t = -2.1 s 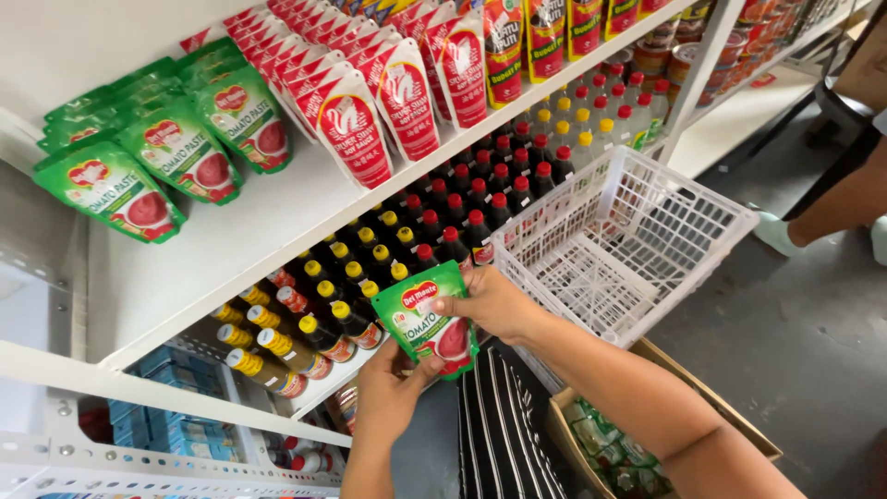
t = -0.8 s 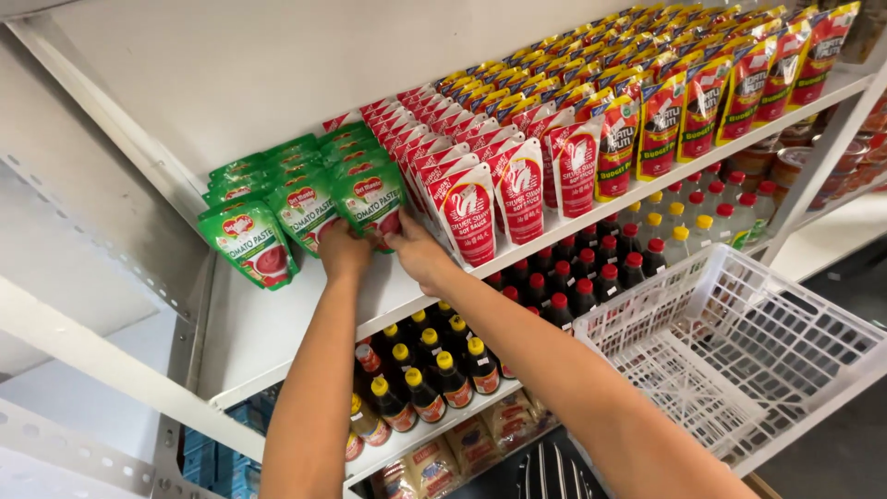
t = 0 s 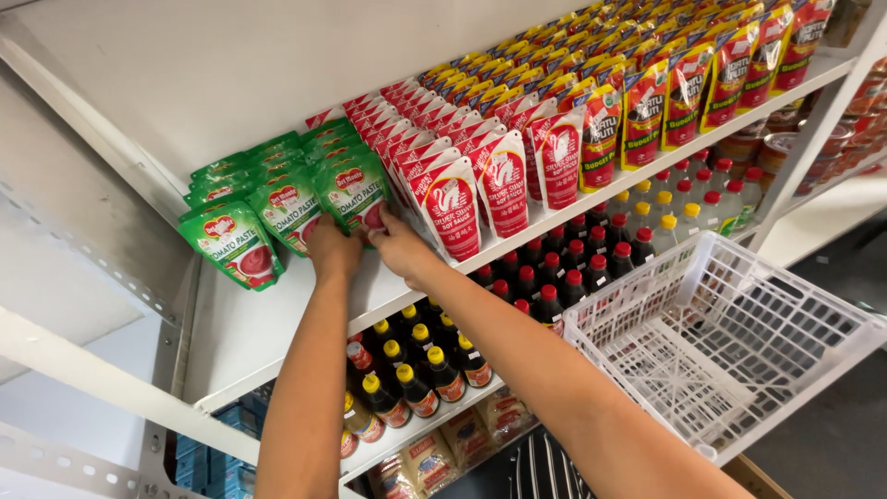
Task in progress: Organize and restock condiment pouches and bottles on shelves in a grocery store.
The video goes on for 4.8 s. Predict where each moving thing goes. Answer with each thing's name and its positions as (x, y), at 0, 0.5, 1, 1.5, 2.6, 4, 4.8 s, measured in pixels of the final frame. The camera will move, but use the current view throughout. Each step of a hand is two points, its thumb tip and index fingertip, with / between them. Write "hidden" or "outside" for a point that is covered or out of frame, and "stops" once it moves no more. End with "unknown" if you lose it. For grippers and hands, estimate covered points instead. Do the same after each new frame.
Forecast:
green Del Monte tomato paste pouch: hidden hidden hidden hidden hidden (633, 484) (601, 450)
left hand: (364, 229)/(341, 219) (352, 203)/(297, 185) (700, 430)/(692, 414) outside outside (636, 443)/(639, 444) (564, 411)/(578, 422)
right hand: (369, 231)/(378, 203) (477, 321)/(468, 304) (721, 430)/(711, 427) (703, 495)/outside outside (636, 464)/(620, 464) (619, 410)/(598, 424)

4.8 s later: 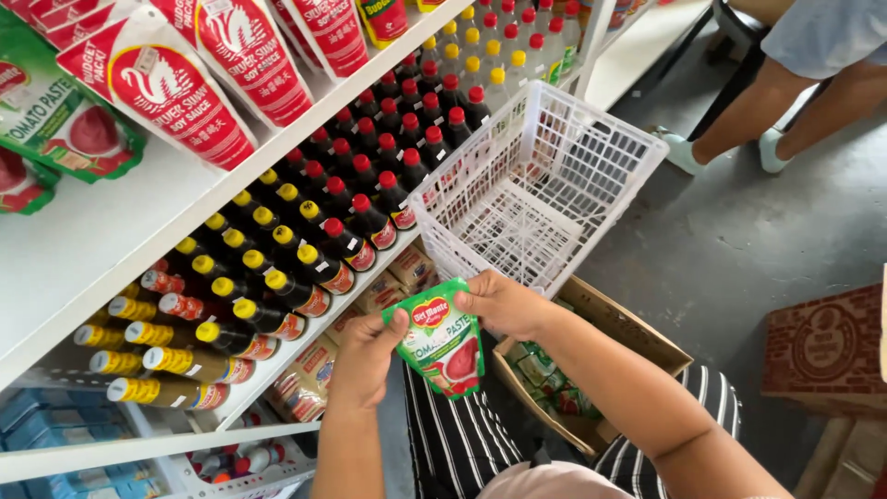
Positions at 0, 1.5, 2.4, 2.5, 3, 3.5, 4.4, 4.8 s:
green Del Monte tomato paste pouch: (441, 337) (412, 330) (398, 265) (394, 265) (332, 337) (254, 353) outside outside
left hand: (401, 314)/(419, 318) (391, 307)/(388, 306) (408, 324)/(366, 302) (403, 326)/(360, 305) (285, 323)/(297, 322) (307, 367)/(279, 339) (22, 218)/outside (46, 220)/outside
right hand: (452, 297)/(439, 314) (408, 304)/(408, 303) (420, 239)/(404, 240) (417, 237)/(405, 232) (355, 282)/(338, 306) (293, 284)/(283, 310) (75, 219)/(57, 185) (76, 251)/(57, 216)

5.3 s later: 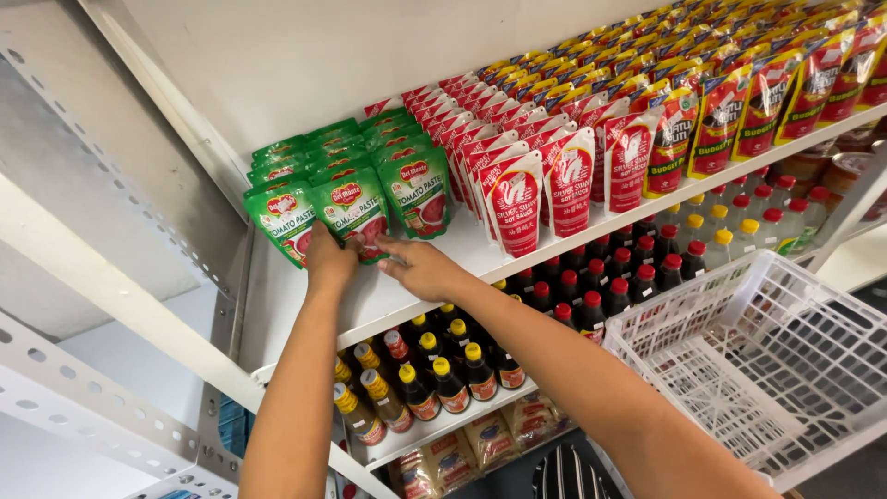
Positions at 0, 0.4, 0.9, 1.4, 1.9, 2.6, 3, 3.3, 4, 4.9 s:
green Del Monte tomato paste pouch: (353, 212) (355, 210) (390, 228) stops
left hand: (361, 238)/(333, 226) (363, 238)/(335, 222) (418, 262)/(380, 236) outside outside outside outside outside outside (708, 484)/(690, 481)
right hand: (379, 267)/(375, 239) (389, 255)/(380, 240) (690, 413)/(662, 395) outside outside outside outside outside outside (717, 489)/(706, 489)

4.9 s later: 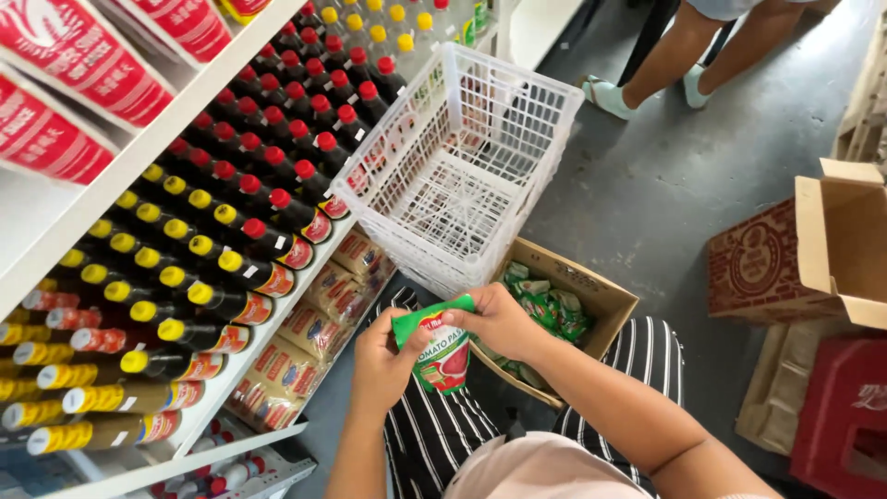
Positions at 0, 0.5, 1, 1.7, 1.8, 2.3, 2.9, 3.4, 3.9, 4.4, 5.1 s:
green Del Monte tomato paste pouch: (438, 345) (418, 358) (419, 364) (388, 351) (382, 354) (304, 336) outside outside outside outside hidden
left hand: (428, 325)/(420, 329) (398, 325)/(395, 325) (393, 325)/(389, 322) (372, 339)/(372, 340) (362, 343)/(362, 341) (321, 372)/(283, 339) outside outside outside outside (424, 342)/(412, 337)
right hand: (445, 320)/(441, 323) (415, 327)/(414, 329) (407, 332)/(407, 323) (403, 318)/(399, 332) (405, 327)/(400, 334) (337, 340)/(327, 332) outside outside outside outside (559, 288)/(552, 286)

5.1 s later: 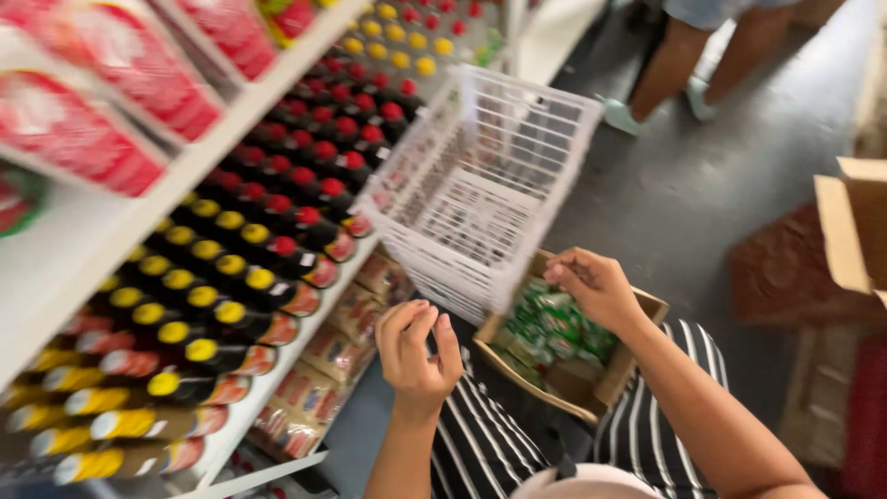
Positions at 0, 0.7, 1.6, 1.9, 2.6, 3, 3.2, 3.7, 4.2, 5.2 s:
green Del Monte tomato paste pouch: hidden hidden hidden hidden hidden hidden hidden (531, 305) (526, 296) (465, 307)
left hand: (439, 313)/(428, 308) (558, 302)/(560, 291) (533, 330)/(536, 322) (534, 326)/(535, 317) (534, 332)/(536, 321) (533, 330)/(536, 319) (530, 331)/(534, 320) (530, 312)/(518, 289) (506, 276)/(505, 282) (445, 276)/(435, 291)
right hand: (558, 269)/(551, 268) (571, 280)/(572, 284) (559, 286)/(569, 278) (557, 291)/(563, 282) (516, 326)/(514, 320) (514, 310)/(510, 299) (514, 306)/(510, 293) (526, 297)/(525, 292) (532, 284)/(524, 283) (452, 289)/(448, 287)

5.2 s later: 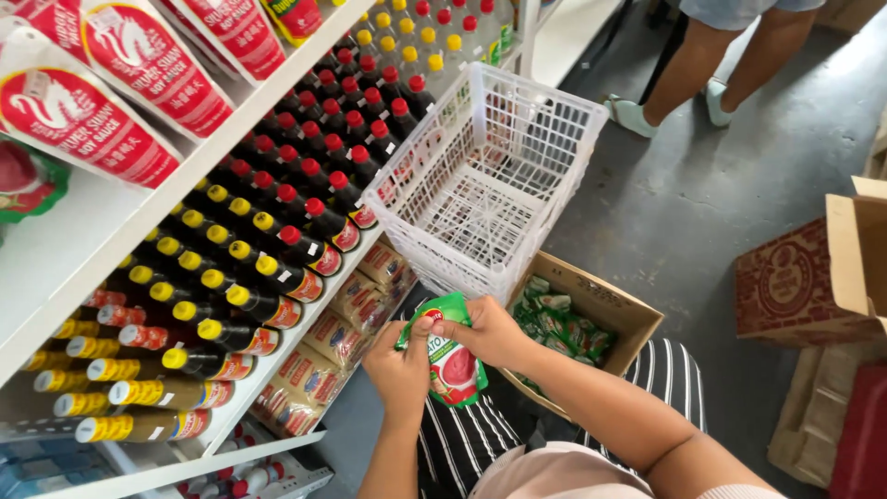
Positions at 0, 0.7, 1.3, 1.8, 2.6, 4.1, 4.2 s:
green Del Monte tomato paste pouch: (448, 353) (426, 338) (411, 324) (414, 296) (410, 272) (63, 298) outside
left hand: (427, 316)/(415, 330) (415, 328)/(404, 328) (376, 314)/(391, 311) (369, 310)/(362, 298) (412, 325)/(370, 312) (104, 328)/(87, 343) (30, 309)/(9, 320)
right hand: (434, 329)/(432, 325) (425, 297)/(421, 317) (411, 309)/(409, 318) (409, 281)/(404, 274) (424, 248)/(411, 250) (163, 284)/(145, 256) (113, 299)/(90, 249)

